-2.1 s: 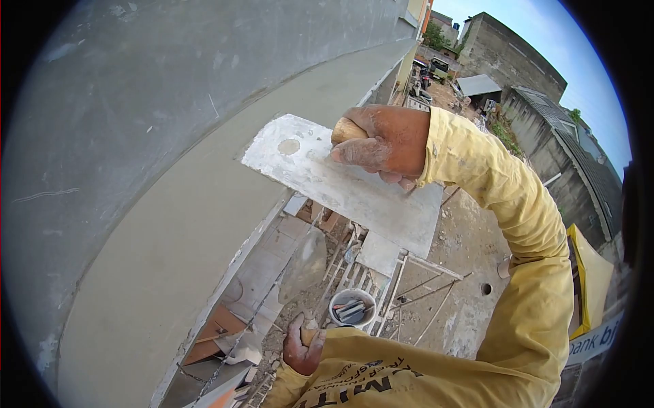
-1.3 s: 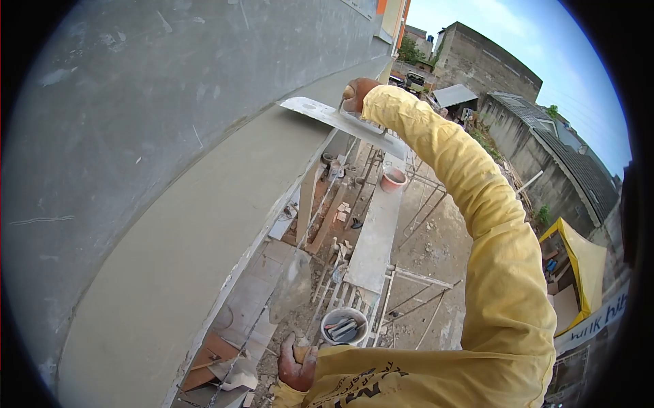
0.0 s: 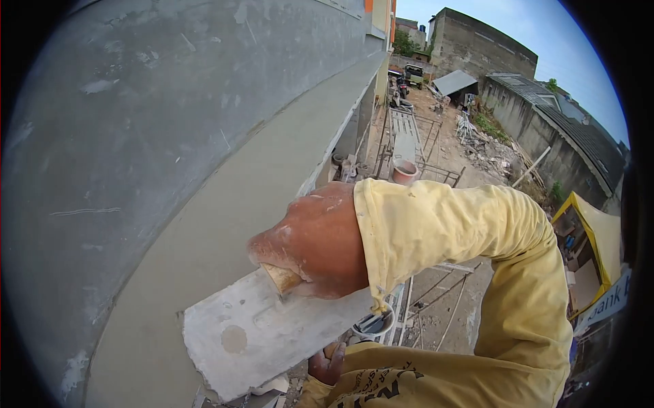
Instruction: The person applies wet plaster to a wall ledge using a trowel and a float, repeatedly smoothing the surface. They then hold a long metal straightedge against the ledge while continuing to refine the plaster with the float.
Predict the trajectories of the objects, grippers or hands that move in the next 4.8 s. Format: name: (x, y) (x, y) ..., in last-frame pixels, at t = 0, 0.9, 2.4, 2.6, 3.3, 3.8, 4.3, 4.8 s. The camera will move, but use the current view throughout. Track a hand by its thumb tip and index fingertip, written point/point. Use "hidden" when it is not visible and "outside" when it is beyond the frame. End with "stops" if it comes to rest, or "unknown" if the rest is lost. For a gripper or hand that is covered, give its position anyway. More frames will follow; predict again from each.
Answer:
rectangular plastering float with wooden handle: (281, 321) (236, 179) (215, 223) (280, 248) (283, 134) (283, 133) (286, 137) (380, 159)
pointed trowel with wooden handle: hidden (296, 303) (290, 305) (294, 299) (308, 278) (307, 268) (309, 271) (318, 267)
left hand: (341, 347)/(324, 332) (325, 346)/(305, 337) (328, 343)/(309, 339) (324, 347)/(306, 342) (340, 310)/(322, 308) (342, 296)/(323, 295) (345, 298)/(327, 298) (348, 296)/(332, 296)
right hand: (309, 278)/(287, 257) (243, 142)/(233, 135) (214, 182)/(205, 177) (276, 195)/(258, 193) (291, 105)/(283, 100) (290, 106)/(284, 101) (293, 111)/(280, 109) (383, 137)/(374, 127)

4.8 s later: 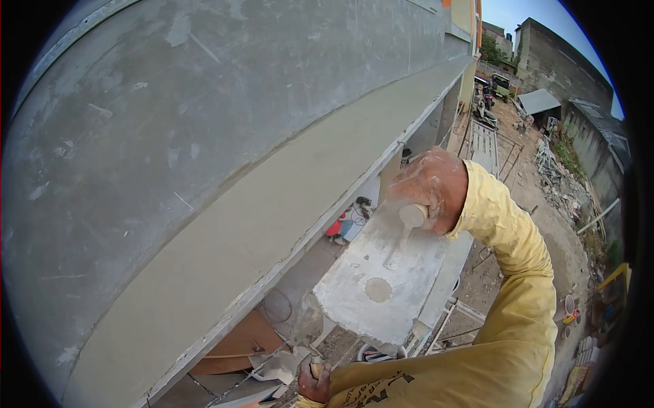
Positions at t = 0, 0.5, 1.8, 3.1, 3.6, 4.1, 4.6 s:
rectangular plastering float with wooden handle: (388, 263) (402, 164) (438, 236) (423, 393) (438, 355) (406, 294) (413, 253)
pointed trowel with wooden handle: (310, 326) (334, 309) (305, 318) (447, 357) (474, 347) (507, 366) (501, 307)
left hand: (326, 368)/(313, 359) (345, 353)/(333, 342) (318, 357)/(306, 345) (432, 383)/(432, 384) (450, 374)/(448, 365) (402, 298)/(403, 278) (401, 252)/(400, 254)
right hand: (410, 221)/(396, 206) (422, 137)/(416, 121) (458, 199)/(443, 188) (447, 382)/(434, 377) (459, 371)/(449, 370) (475, 389)/(478, 389) (485, 328)/(486, 331)

